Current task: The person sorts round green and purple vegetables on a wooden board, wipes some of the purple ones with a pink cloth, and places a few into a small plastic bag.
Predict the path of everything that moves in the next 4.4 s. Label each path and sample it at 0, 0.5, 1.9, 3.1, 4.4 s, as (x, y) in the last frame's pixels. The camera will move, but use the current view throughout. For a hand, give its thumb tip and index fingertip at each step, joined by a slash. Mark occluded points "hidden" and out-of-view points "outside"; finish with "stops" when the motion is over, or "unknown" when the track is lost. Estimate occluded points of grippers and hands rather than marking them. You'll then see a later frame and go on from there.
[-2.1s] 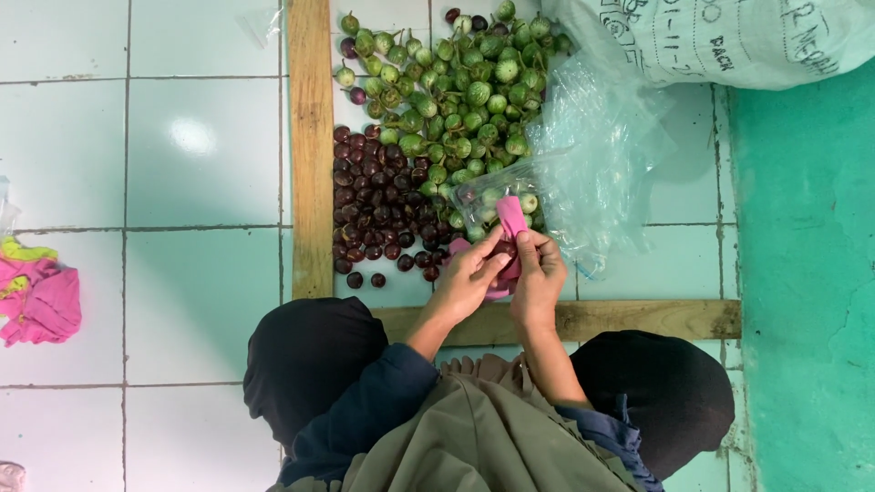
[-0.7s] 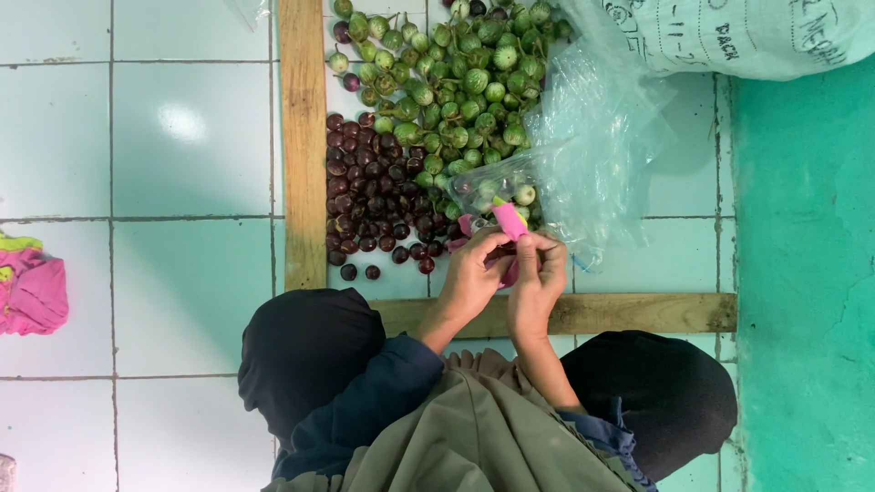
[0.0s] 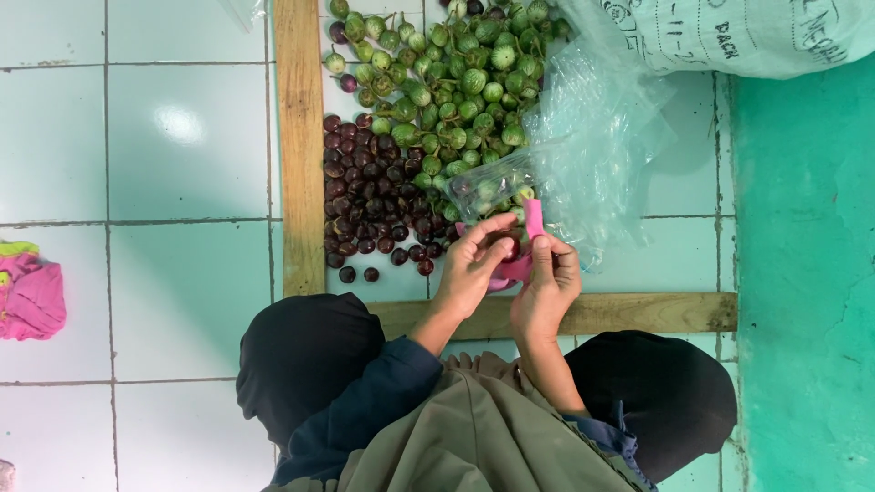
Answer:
pink cloth: (520, 257) (504, 238) (493, 236) (477, 242) (500, 251)
dark purple round vegetable: (509, 247) hidden hidden hidden (498, 233)
left hand: (513, 240)/(511, 214) (502, 249)/(493, 208) (489, 236)/(486, 218) (479, 236)/(484, 226) (496, 242)/(492, 219)
right hand: (547, 241)/(545, 238) (510, 243)/(510, 234) (483, 244)/(493, 222) (480, 253)/(486, 223) (506, 241)/(512, 229)

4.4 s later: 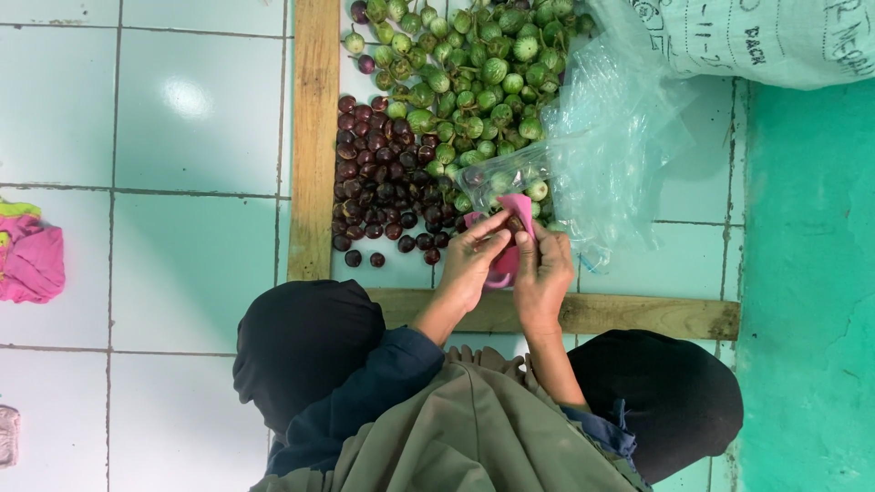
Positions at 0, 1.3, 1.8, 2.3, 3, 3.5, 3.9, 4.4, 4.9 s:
pink cloth: (509, 246) (506, 268) (544, 295) (518, 278) stops
dark purple round vegetable: (513, 225) (512, 219) (540, 223) (562, 222) (594, 230) (573, 216) hidden hidden hidden
small clear plastic bag: (499, 176) (499, 176) (499, 176) (499, 176) (496, 166) (518, 220) (495, 223) (437, 158) (445, 140)
left hand: (510, 235)/(507, 211) (521, 222)/(507, 208) (546, 225)/(535, 210) (568, 230)/(563, 211) (563, 143)/(562, 150) (552, 195)/(548, 202) (495, 192)/(490, 204) (432, 111)/(445, 110) (500, 186)/(514, 180)
right hand: (521, 235)/(527, 222) (535, 269)/(526, 256) (605, 300)/(580, 289) (579, 218)/(562, 227) (606, 232)/(586, 240) (574, 219)/(573, 220) (539, 241)/(529, 224) (530, 259)/(531, 234) (543, 261)/(559, 238)

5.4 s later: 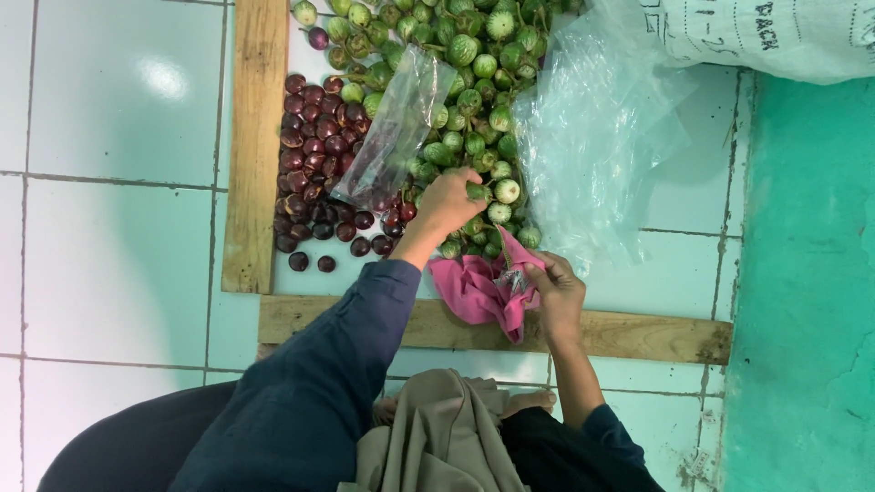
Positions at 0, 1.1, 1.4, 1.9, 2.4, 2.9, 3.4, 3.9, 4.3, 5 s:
pink cloth: (485, 287) (485, 293) (485, 296) (498, 300) (490, 299) stops
round green eggplant: (476, 191) (495, 250) (497, 243) (519, 258) (513, 257) (517, 251) stops
left hand: (487, 198)/(479, 181) (496, 250)/(504, 232) (495, 233)/(504, 225) (513, 248)/(517, 239) (514, 252)/(518, 233) (521, 254)/(522, 213) (528, 256)/(528, 224) (520, 262)/(518, 234) (524, 259)/(523, 229) (523, 256)/(519, 223)
right hand: (528, 264)/(530, 251) (509, 242)/(509, 235) (507, 253)/(509, 233) (546, 229)/(529, 237) (531, 241)/(522, 236) (535, 243)/(533, 229) (537, 250)/(537, 230) (536, 247)/(533, 230) (536, 248)/(534, 228) (539, 253)/(527, 242)

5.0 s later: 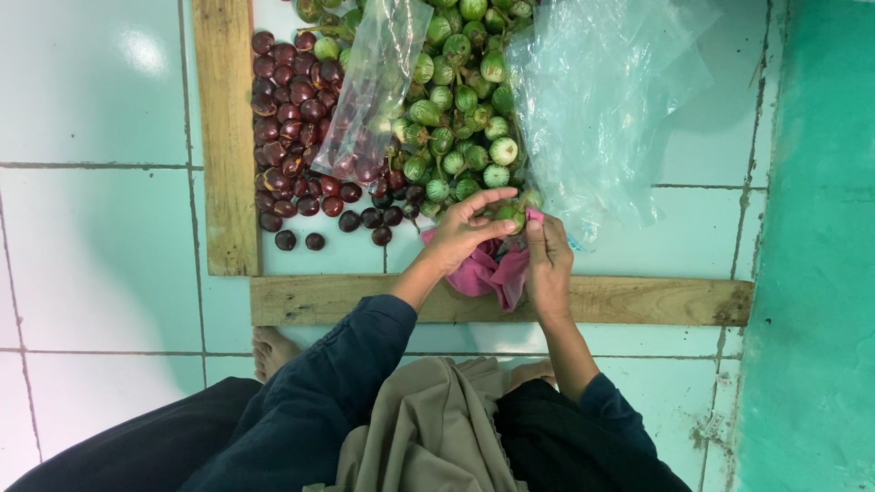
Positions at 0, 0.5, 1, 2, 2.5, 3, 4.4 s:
pink cloth: (487, 272) (493, 273) (505, 266) (473, 262) (475, 263) (472, 262) (468, 268)
small clear plastic bag: (372, 87) (372, 87) (372, 87) (372, 87) (372, 87) (372, 87) (352, 134)
round green eggplant: (509, 216) (513, 238) (504, 229) (484, 214) (480, 218) (469, 197) (498, 233)
left hand: (517, 225)/(513, 188) (514, 240)/(511, 194) (504, 227)/(499, 185) (490, 223)/(482, 168) (485, 230)/(482, 159) (470, 206)/(464, 148) (381, 109)/(369, 134)
right hand: (534, 220)/(521, 209) (527, 221)/(523, 210) (587, 214)/(561, 199) (510, 236)/(508, 208) (527, 228)/(525, 206) (524, 238)/(506, 232) (520, 235)/(514, 238)

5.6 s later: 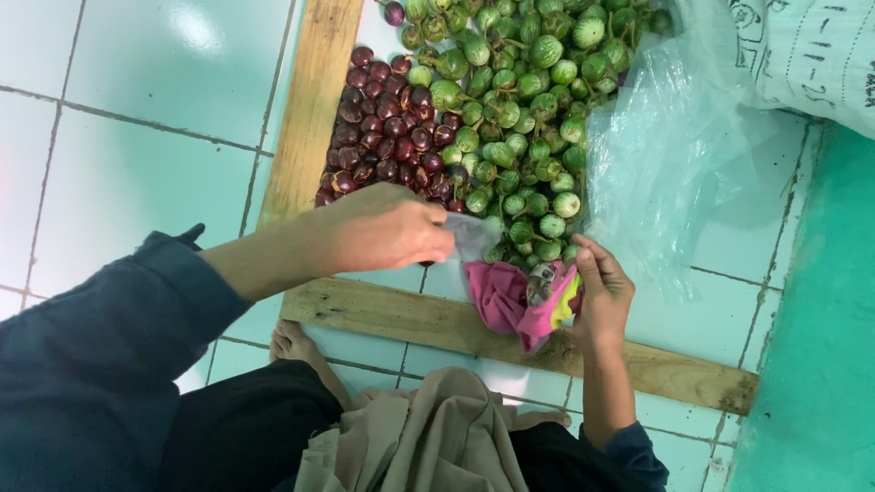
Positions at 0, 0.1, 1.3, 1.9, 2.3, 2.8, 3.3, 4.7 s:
pink cloth: (522, 299) (517, 301) (519, 304) (533, 302) (540, 307) (529, 300) (525, 294) (530, 291)
small clear plastic bag: (468, 238) (464, 207) (443, 170) stops
round green eggplant: hidden hidden (529, 236) (534, 256) (539, 273) (519, 278) (513, 261) hidden
left hand: (447, 260)/(435, 253) (447, 243)/(433, 239) (539, 257)/(532, 220) (536, 296)/(532, 294) (539, 280)/(544, 281) (524, 283)/(528, 243) (519, 246)/(517, 256) (513, 273)/(511, 282)
right hand: (586, 254)/(581, 243) (560, 263)/(557, 255) (565, 273)/(552, 261) (537, 294)/(532, 266) (594, 285)/(580, 266) (539, 292)/(547, 266) (524, 291)/(520, 266) (502, 294)/(515, 267)

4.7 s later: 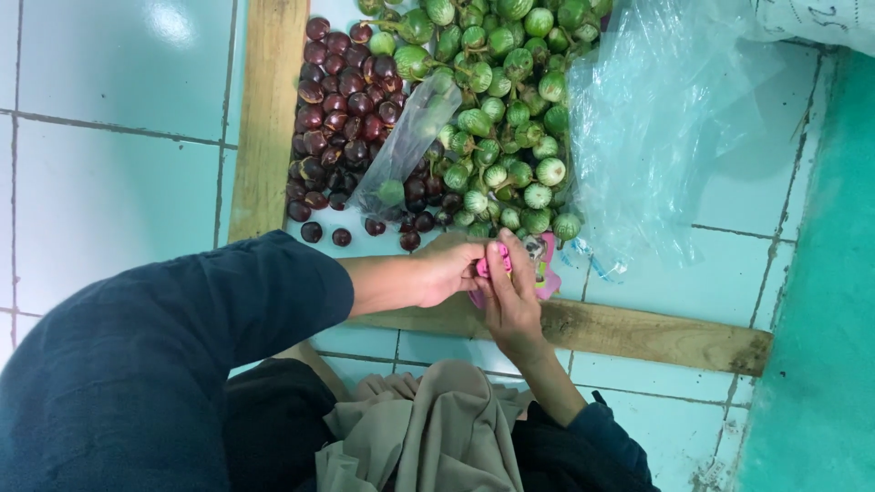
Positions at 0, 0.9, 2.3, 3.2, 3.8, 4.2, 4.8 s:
pink cloth: (511, 269) (503, 277) (489, 269) (502, 279) (502, 279) (502, 279) (525, 286)
small clear plastic bag: (406, 146) (406, 146) (404, 200) (373, 163) (391, 154) (416, 138) (416, 138)
round green eggplant: hidden (479, 258) (493, 181) (391, 180) (402, 180) stops
small pale green eggplant: hidden hidden hidden (471, 203) (480, 233) (487, 242) (502, 245)
left hand: (496, 251)/(496, 260) (483, 256)/(473, 227) (424, 172)/(433, 185) (365, 105)/(383, 127) (397, 105)/(410, 100) (445, 193)/(458, 195) (509, 236)/(509, 241)
right hand: (478, 276)/(488, 245) (513, 268)/(511, 245) (517, 192)/(520, 182) (475, 215)/(473, 193) (484, 248)/(481, 223) (478, 256)/(493, 230) (599, 255)/(580, 226)

